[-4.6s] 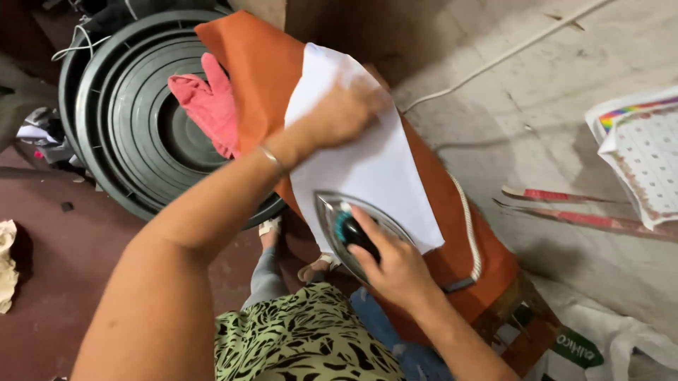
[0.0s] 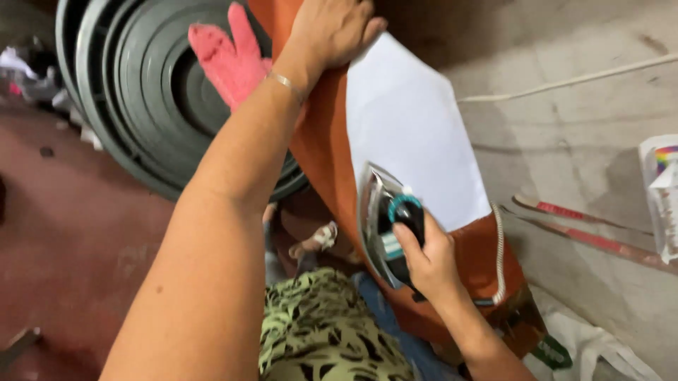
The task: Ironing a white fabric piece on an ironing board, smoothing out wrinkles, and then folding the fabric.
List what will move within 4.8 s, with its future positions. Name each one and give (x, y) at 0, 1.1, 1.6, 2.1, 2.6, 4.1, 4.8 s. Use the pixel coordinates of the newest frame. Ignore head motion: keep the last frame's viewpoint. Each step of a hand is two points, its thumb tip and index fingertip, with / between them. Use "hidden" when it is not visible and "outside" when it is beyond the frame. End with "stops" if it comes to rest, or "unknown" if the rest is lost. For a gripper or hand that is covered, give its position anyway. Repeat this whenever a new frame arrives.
clothes iron with black handle: (394, 231) (433, 201) (467, 285) (473, 289) (489, 315) (476, 341) (469, 332)
white fabric piece: (413, 138) (413, 138) (415, 150) (629, 273) outside (414, 177) (389, 150)
right hand: (401, 225)/(399, 218) (456, 178)/(448, 180) (498, 271)/(485, 286) (517, 272)/(504, 285) (528, 302)/(516, 314) (493, 325)/(485, 334) (483, 316)/(474, 331)

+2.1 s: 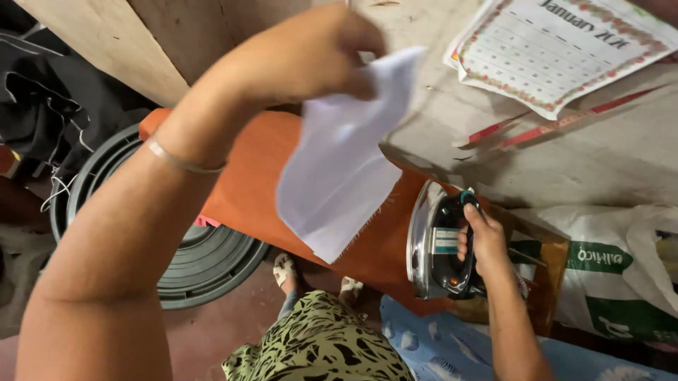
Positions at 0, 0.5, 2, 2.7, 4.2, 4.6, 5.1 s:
clothes iron with black handle: (443, 243) (486, 258) (469, 286) (453, 281) (481, 241) (539, 267) (539, 282)
white fabric piece: (341, 164) (595, 190) (312, 186) (283, 179) (290, 180) (303, 180) (291, 176)
left hand: (362, 91)/(363, 79) (433, 153)/(445, 164) (210, 185)/(201, 177) (344, 248)/(347, 243) (334, 219)/(342, 205) (353, 243)/(355, 233) (186, 185)/(180, 196)
right hand: (466, 206)/(465, 224) (509, 226)/(507, 243) (473, 263)/(474, 275) (455, 260)/(457, 278) (490, 211)/(491, 223) (560, 242)/(558, 250) (557, 260)/(553, 270)

